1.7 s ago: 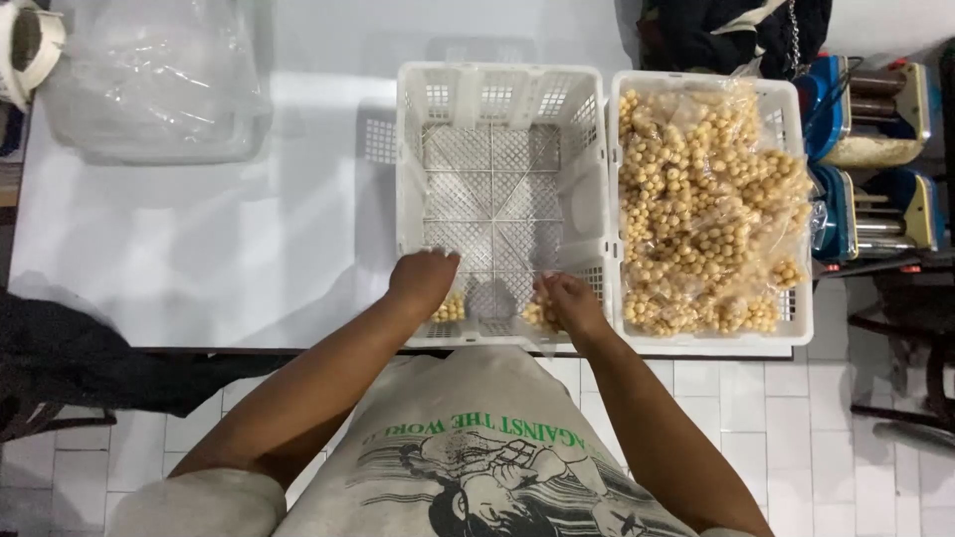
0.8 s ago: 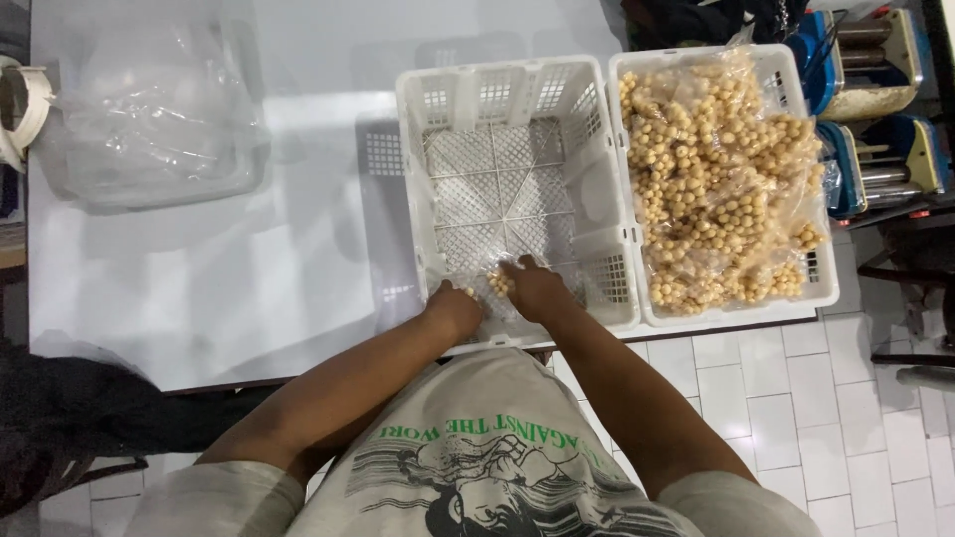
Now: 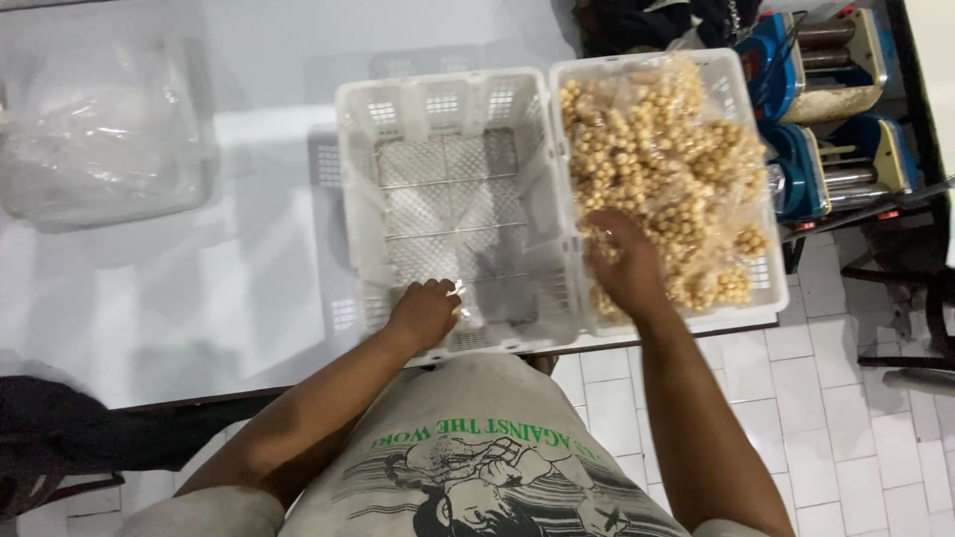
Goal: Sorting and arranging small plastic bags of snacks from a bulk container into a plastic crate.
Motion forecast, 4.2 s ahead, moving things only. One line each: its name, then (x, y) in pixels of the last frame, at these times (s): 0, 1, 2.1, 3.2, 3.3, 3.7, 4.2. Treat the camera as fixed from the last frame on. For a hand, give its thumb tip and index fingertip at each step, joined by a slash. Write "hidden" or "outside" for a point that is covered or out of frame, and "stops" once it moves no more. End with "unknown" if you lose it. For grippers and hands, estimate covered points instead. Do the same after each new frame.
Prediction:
small bag of snack balls: hidden (707, 198) (507, 290) hidden hidden hidden (499, 298)
left hand: (452, 315)/(457, 304) (558, 266)/(521, 235) (458, 301)/(451, 288) (461, 301)/(467, 297) (457, 293)/(462, 288) (447, 286)/(443, 267) (474, 314)/(486, 292)
right hand: (591, 245)/(587, 215) (694, 204)/(728, 169) (520, 302)/(513, 280) (517, 302)/(508, 301) (515, 301)/(509, 301) (504, 309)/(471, 294) (508, 333)/(518, 327)

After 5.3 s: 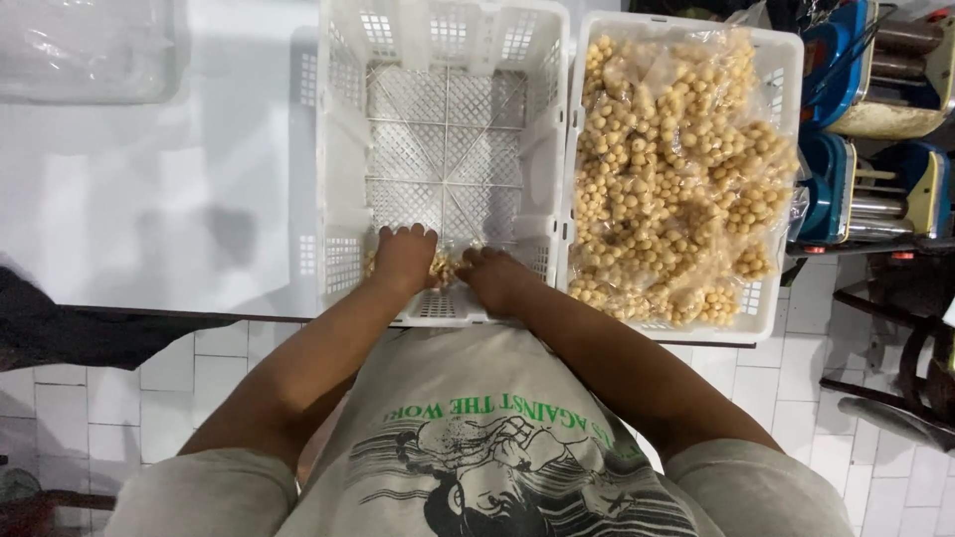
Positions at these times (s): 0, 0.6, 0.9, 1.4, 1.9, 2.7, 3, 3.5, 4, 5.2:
small bag of snack balls: (457, 267) (491, 278) stops
small bag of snack balls: hidden hidden hidden (712, 148) (599, 204) (424, 247) (384, 207) (368, 212) (382, 229) hidden
small bag of snack balls: hidden hidden hidden hidden hidden (493, 260) (452, 214) (420, 238) (425, 243) (448, 230)
left hand: (432, 282)/(429, 241) (468, 270)/(460, 270) (461, 267)/(464, 259) (526, 237)/(522, 200) (574, 247)/(587, 193) (424, 250)/(452, 215) (396, 192)/(376, 195) (362, 214)/(365, 195) (368, 223)/(366, 200) (431, 234)/(444, 219)
right hand: (482, 291)/(458, 276) (525, 244)/(511, 231) (666, 175)/(700, 143) (701, 153)/(722, 135) (660, 175)/(639, 184) (497, 214)/(492, 203) (465, 203)/(474, 196) (429, 230)/(447, 232) (436, 215)/(444, 217) (579, 253)/(571, 229)

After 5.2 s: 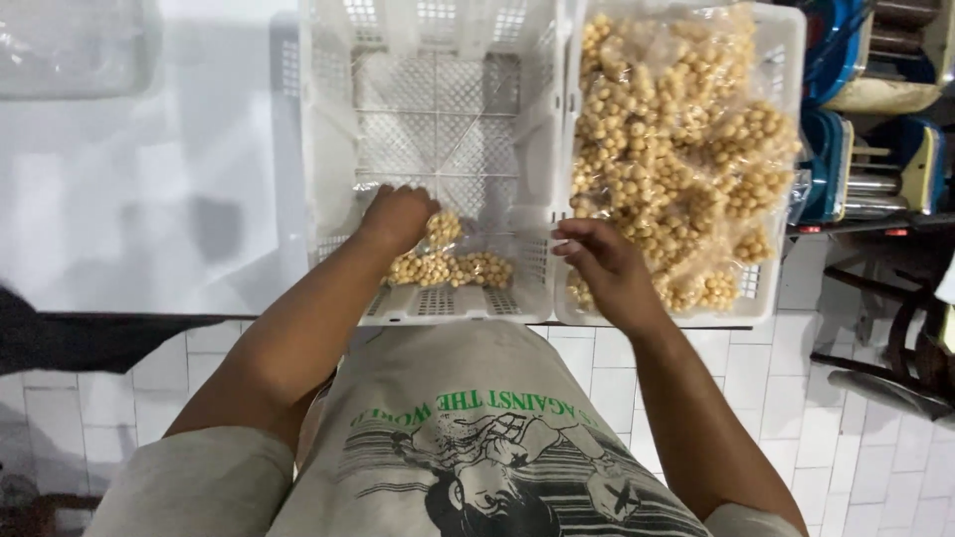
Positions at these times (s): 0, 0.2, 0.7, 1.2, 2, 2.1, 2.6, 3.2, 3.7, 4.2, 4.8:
small bag of snack balls: hidden hidden hidden (669, 78) (453, 206) (455, 209) hidden hidden hidden hidden (435, 234)
small bag of snack balls: hidden hidden hidden hidden (541, 214) (552, 229) (531, 240) (486, 213) (484, 227) stops
small bag of snack balls: hidden hidden hidden hidden hidden hidden hidden (570, 232) (551, 245) (522, 221) (429, 201)
small bag of snack balls: hidden hidden hidden hidden hidden hidden hidden (605, 245) (588, 253) (566, 225) (486, 237)
left hand: (421, 228)/(433, 212) (418, 238)/(430, 222) (422, 233)/(435, 201) (410, 222)/(409, 186) (467, 209)/(459, 200) (465, 218)/(460, 215) (514, 254)/(520, 212) (484, 224)/(472, 205) (453, 236)/(477, 208) (498, 187)/(511, 181) (389, 156)/(385, 178)
right hand: (572, 246)/(563, 223) (623, 211)/(617, 200) (621, 107)/(693, 39) (665, 91)/(681, 84) (559, 218)/(563, 208) (562, 222)/(566, 215) (536, 246)/(544, 233) (578, 244)/(589, 230) (559, 254)/(570, 233) (541, 224)/(554, 207) (488, 245)/(488, 216)

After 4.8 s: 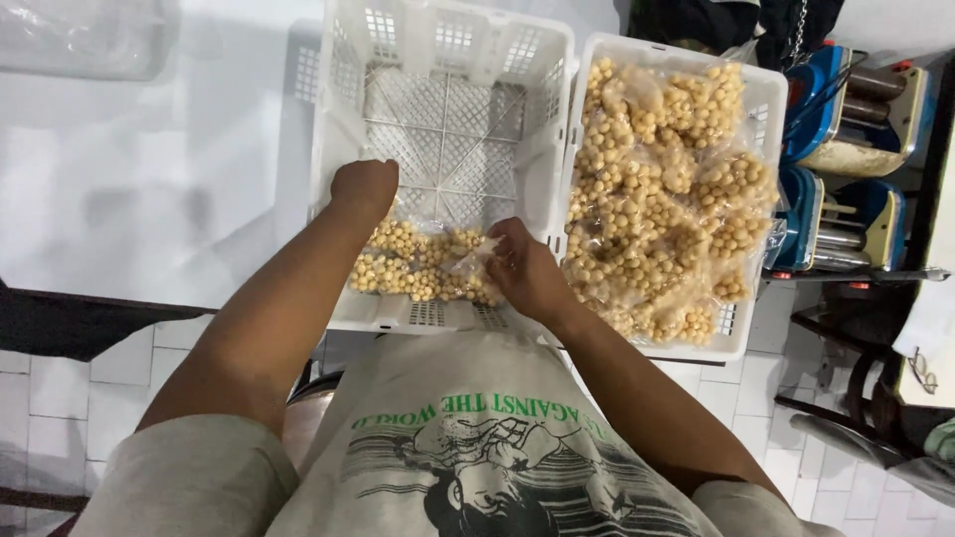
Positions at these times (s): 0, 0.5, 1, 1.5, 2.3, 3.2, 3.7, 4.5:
small bag of snack balls: (438, 216) (378, 197) stops
small bag of snack balls: (485, 257) (446, 223) (408, 207) hidden hidden hidden hidden (419, 201)
small bag of snack balls: hidden hidden hidden (548, 146) (440, 199) (459, 204) (450, 206) (450, 206)
small bag of snack balls: hidden hidden hidden hidden hidden hidden (605, 224) (482, 215)
left hand: (395, 169)/(387, 190) (455, 228)/(451, 206) (404, 210)/(403, 186) (479, 220)/(463, 172) (438, 212)/(434, 172) (454, 216)/(449, 190) (464, 218)/(456, 176) (478, 211)/(485, 200)
right hand: (487, 264)/(489, 237) (466, 242)/(456, 215) (594, 171)/(618, 134) (548, 180)/(568, 147) (628, 184)/(638, 168) (593, 226)/(596, 205) (605, 233)/(608, 212) (677, 217)/(685, 199)

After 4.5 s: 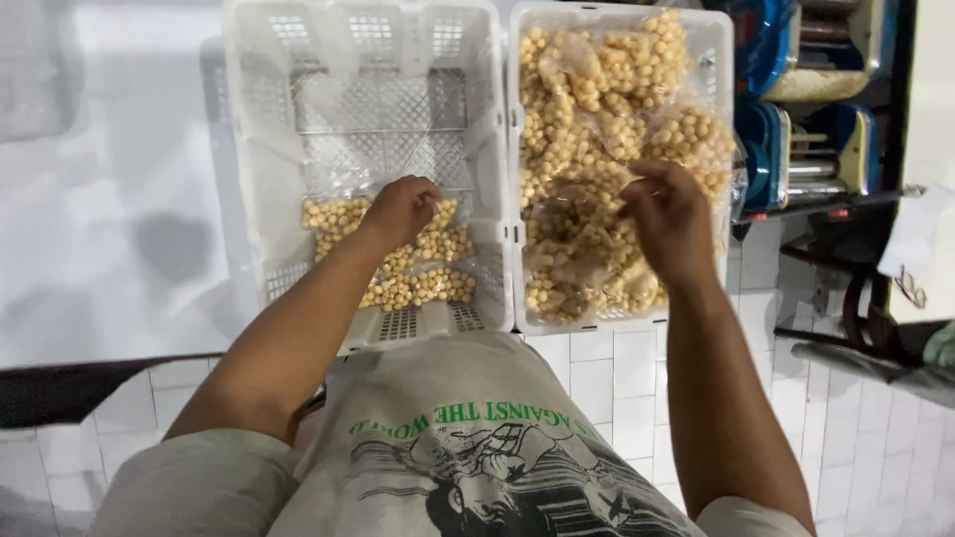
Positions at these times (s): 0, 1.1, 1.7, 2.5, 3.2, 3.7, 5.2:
small bag of snack balls: hidden (379, 174) (365, 171) (349, 168) (316, 177) stops
small bag of snack balls: hidden hidden hidden (579, 240) (517, 234) (364, 177) (356, 175)
small bag of snack balls: hidden hidden hidden hidden hidden (556, 225) (461, 182)
left hand: (434, 208)/(439, 195) (364, 183)/(376, 165) (328, 154)/(334, 145) (355, 191)/(338, 157) (443, 198)/(441, 183) (345, 177)/(382, 161) (467, 198)/(469, 180)
right hand: (626, 187)/(631, 167) (508, 235)/(509, 202) (607, 260)/(623, 225) (594, 238)/(601, 226) (530, 237)/(534, 223) (550, 232)/(549, 210) (547, 224)/(555, 232)

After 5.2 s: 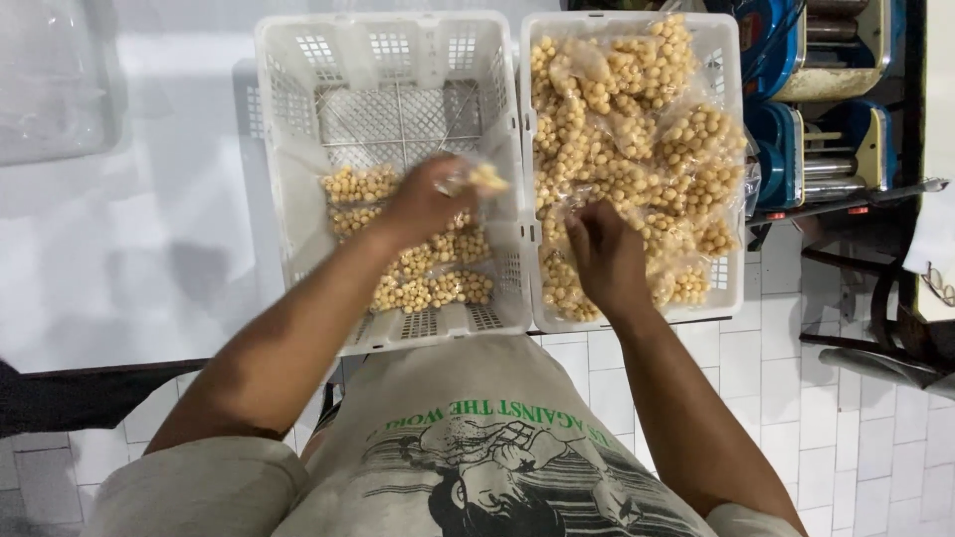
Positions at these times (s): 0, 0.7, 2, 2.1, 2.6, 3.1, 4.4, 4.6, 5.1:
small bag of snack balls: (477, 179) (413, 180) hidden hidden hidden (405, 178) stops
small bag of snack balls: hidden (573, 259) (454, 168) (455, 175) (453, 178) (470, 178) stops
small bag of snack balls: hidden hidden hidden hidden hidden hidden (432, 224) (401, 237) (373, 177)
small bag of snack balls: hidden hidden hidden hidden hidden hidden (454, 211) (424, 231) (435, 246)
left hand: (484, 194)/(485, 177) (396, 176)/(404, 161) (426, 186)/(424, 185) (431, 191)/(429, 179) (431, 209)/(440, 178) (456, 221)/(464, 189) (429, 259)/(424, 227) (403, 263)/(395, 246) (359, 158)/(356, 146)
right hand: (562, 219)/(570, 227) (587, 265)/(590, 253) (476, 147)/(470, 144) (478, 155)/(470, 150) (486, 195)/(480, 193) (606, 198)/(614, 156) (449, 226)/(459, 190) (399, 242)/(412, 213) (432, 244)/(444, 226)

